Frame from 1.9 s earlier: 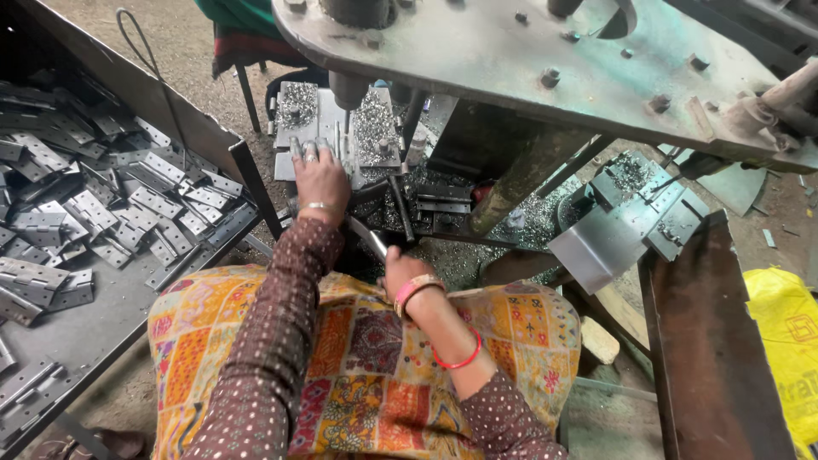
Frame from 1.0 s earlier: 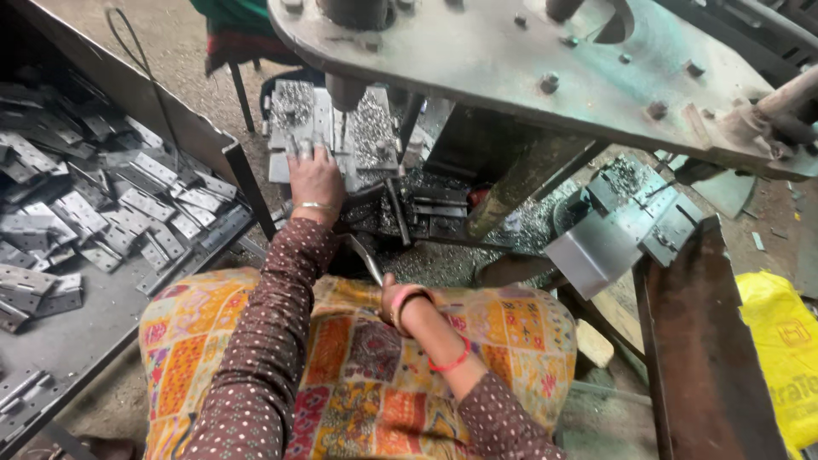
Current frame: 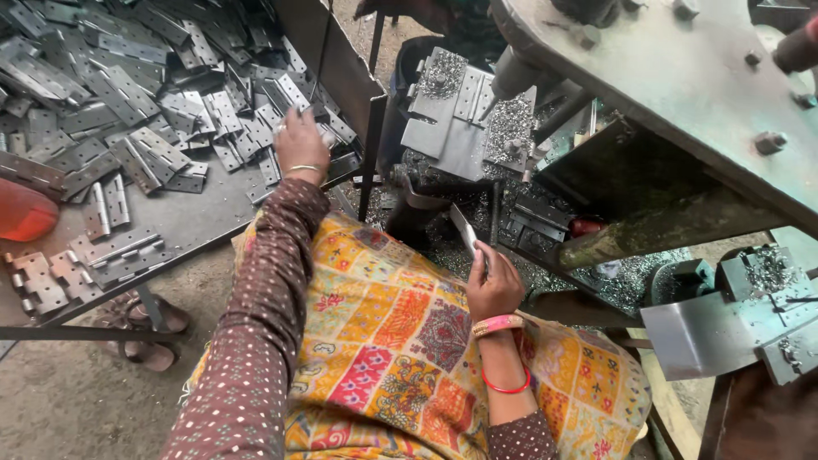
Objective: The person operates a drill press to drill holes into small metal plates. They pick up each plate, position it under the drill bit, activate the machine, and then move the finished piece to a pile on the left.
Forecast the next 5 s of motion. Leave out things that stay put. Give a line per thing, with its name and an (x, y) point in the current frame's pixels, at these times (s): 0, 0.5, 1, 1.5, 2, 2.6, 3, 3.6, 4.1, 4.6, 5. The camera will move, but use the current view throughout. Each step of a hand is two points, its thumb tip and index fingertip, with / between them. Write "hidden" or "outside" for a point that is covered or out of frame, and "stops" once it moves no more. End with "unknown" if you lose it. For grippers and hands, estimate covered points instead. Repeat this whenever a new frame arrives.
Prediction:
bent metal lever handle: (468, 236) (472, 233) (478, 234) (482, 234) (462, 254) (457, 255) (455, 257) (456, 257) (475, 244) stops
steel hinge plate: hidden (302, 126) (441, 155) (469, 136) (475, 124) (471, 118) (476, 97) (478, 99) (469, 154) (465, 113) (455, 143)
left hand: (318, 133)/(307, 112) (309, 137)/(307, 139) (449, 181)/(464, 163) (459, 160)/(456, 151) (466, 147)/(464, 135) (460, 150)/(457, 142) (462, 142)/(458, 142) (471, 136)/(465, 137) (452, 191)/(459, 162) (479, 125)/(461, 128) (463, 141)/(444, 107)
right hand: (481, 250)/(479, 243) (483, 251)/(481, 244) (484, 250)/(484, 243) (482, 250)/(487, 238) (463, 307)/(481, 266) (458, 297)/(477, 267) (447, 288)/(466, 274) (450, 298)/(473, 269) (487, 252)/(497, 234) stops

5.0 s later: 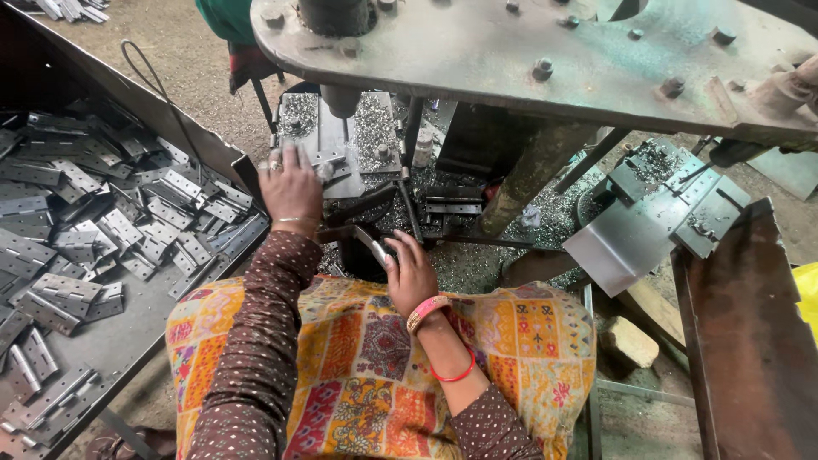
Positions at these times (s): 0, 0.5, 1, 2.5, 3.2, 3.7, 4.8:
bent metal lever handle: (377, 250) (379, 251) (382, 263) (379, 272) (360, 261) stops
steel hinge plate: (327, 171) (345, 177) (338, 150) (333, 129) (330, 120) stops
steel hinge plate: hidden hidden hidden hidden hidden (144, 203) (178, 197)
left hand: (329, 168)/(298, 145) (341, 200)/(336, 189) (338, 177)/(333, 161) (342, 161)/(335, 167) (173, 230)/(125, 226) (194, 199)/(146, 192) (203, 204)/(182, 201)
right hand: (389, 257)/(390, 240) (389, 255)/(391, 240) (405, 319)/(403, 266) (393, 314)/(396, 273) (372, 263)/(373, 245) (375, 262)/(369, 251) (376, 263)/(372, 255)

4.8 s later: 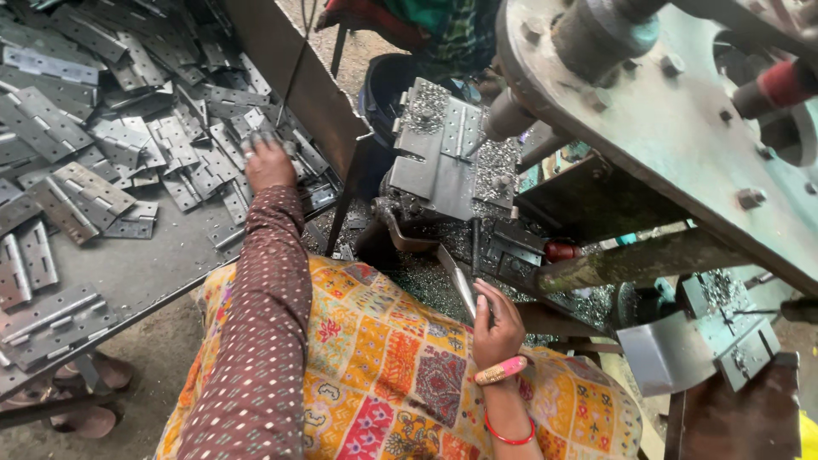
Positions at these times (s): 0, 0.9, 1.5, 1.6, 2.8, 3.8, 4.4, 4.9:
bent metal lever handle: (464, 287) (480, 284) (469, 280) (456, 282) (448, 284) (458, 285) (480, 287) (482, 284)
steel hinge plate: (262, 133) (411, 167) (439, 163) (441, 154) (444, 144) (449, 127) (442, 185) (422, 143)
left hand: (284, 150)/(264, 138) (433, 196)/(417, 159) (445, 193)/(441, 177) (445, 190)/(442, 171) (449, 184)/(445, 171) (455, 163)/(452, 154) (445, 222)/(446, 204) (464, 171)/(462, 164)
right hand: (483, 297)/(479, 286) (490, 294)/(487, 284) (465, 299)/(481, 279) (454, 314)/(477, 285) (456, 332)/(465, 295) (456, 323)/(478, 279) (477, 291)/(500, 268) (480, 295)/(499, 273)

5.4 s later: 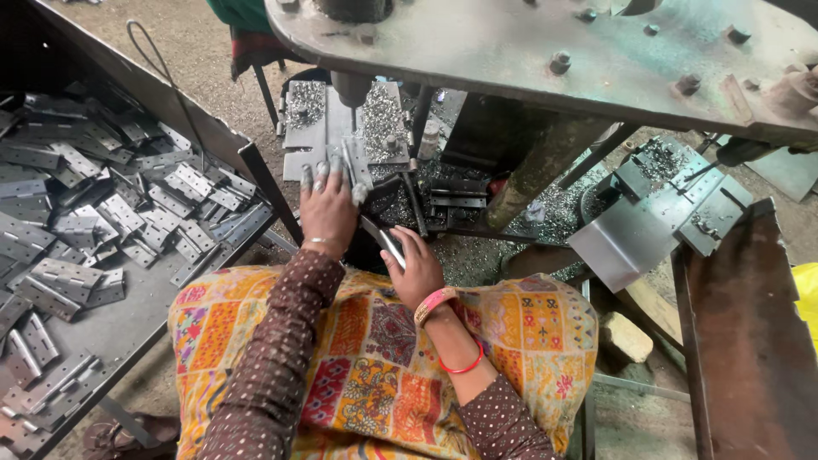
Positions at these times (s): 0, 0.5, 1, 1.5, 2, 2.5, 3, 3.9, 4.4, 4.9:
bent metal lever handle: (390, 245) (385, 258) (384, 256) (385, 251) (385, 245) (386, 249) (367, 256) (375, 244) (374, 240) (380, 244)
steel hinge plate: (350, 164) (343, 144) (342, 123) (339, 108) stops
steel hinge plate: hidden hidden hidden hidden hidden hidden (152, 232) (285, 156) (344, 165) (337, 148)
left hand: (347, 190)/(339, 162) (342, 166)/(336, 156) (345, 154)/(338, 154) (344, 157)/(339, 158) (347, 155)/(342, 159) (291, 164)/(294, 143) (172, 217)/(148, 211) (301, 189)/(310, 172) (352, 188)/(338, 165) (338, 177)/(333, 166)
right hand: (384, 250)/(394, 229) (398, 302)/(407, 259) (395, 295)/(408, 277) (388, 280)/(412, 277) (398, 282)/(410, 256) (389, 258)/(395, 234) (385, 259)/(380, 248) (392, 254)/(388, 248) (388, 255)/(387, 248) (388, 277)/(402, 252)

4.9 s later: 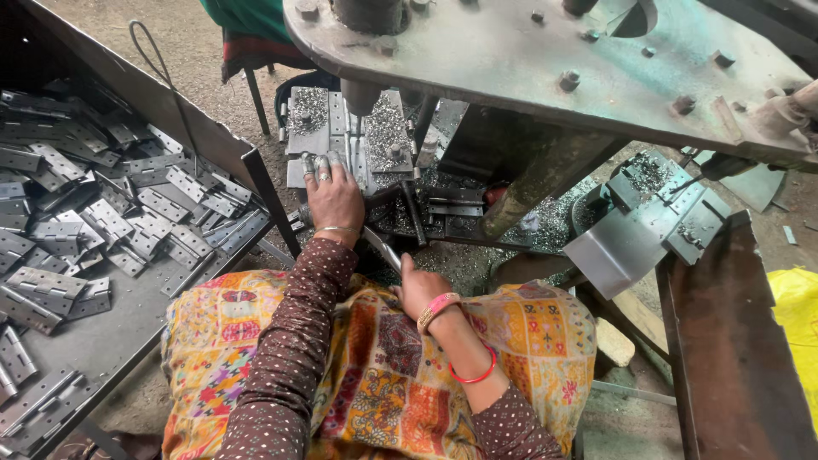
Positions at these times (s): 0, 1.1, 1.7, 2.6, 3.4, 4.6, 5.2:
bent metal lever handle: (389, 253) (386, 264) (388, 271) (391, 251) (394, 248) (385, 250) (385, 265)
steel hinge plate: (346, 156) (346, 141) (346, 126) (348, 141) (337, 167) (347, 154) (344, 122)
left hand: (347, 185)/(341, 174) (349, 169)/(344, 165) (349, 166)/(344, 165) (351, 180)/(347, 179) (348, 187)/(353, 158) (348, 174)/(345, 159) (350, 163)/(340, 157)
right hand: (397, 286)/(410, 261) (407, 306)/(411, 271) (403, 313)/(410, 287) (397, 260)/(410, 232) (403, 255)/(412, 231) (395, 289)/(407, 263) (402, 299)/(409, 278)

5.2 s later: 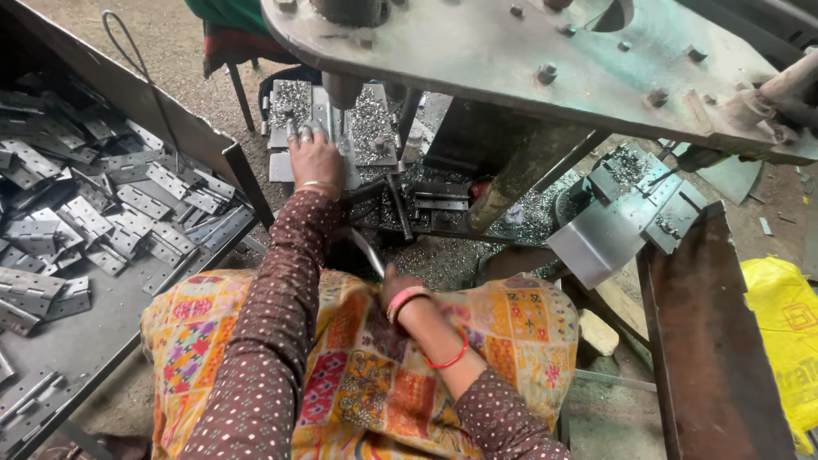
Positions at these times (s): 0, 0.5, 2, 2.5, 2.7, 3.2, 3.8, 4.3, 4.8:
bent metal lever handle: (373, 259) (375, 251) (367, 262) (364, 251) (363, 251) (360, 251) (367, 243) (373, 238) (373, 251)
steel hinge plate: hidden hidden hidden hidden hidden (136, 233) (259, 172) (338, 165) (331, 153)
left hand: (336, 158)/(325, 152) (340, 159)/(328, 162) (140, 244)/(107, 242) (147, 250)/(112, 251) (162, 239)/(116, 242) (145, 236)/(117, 231) (259, 188)/(246, 166) (335, 194)/(328, 174) (334, 178)/(323, 171)
right hand: (391, 292)/(397, 272) (383, 277)/(397, 266) (385, 265)/(379, 255) (381, 259)/(379, 250) (381, 257)/(375, 250) (378, 257)/(373, 250) (384, 256)/(380, 249) (384, 254)/(380, 246) (385, 273)/(384, 240)

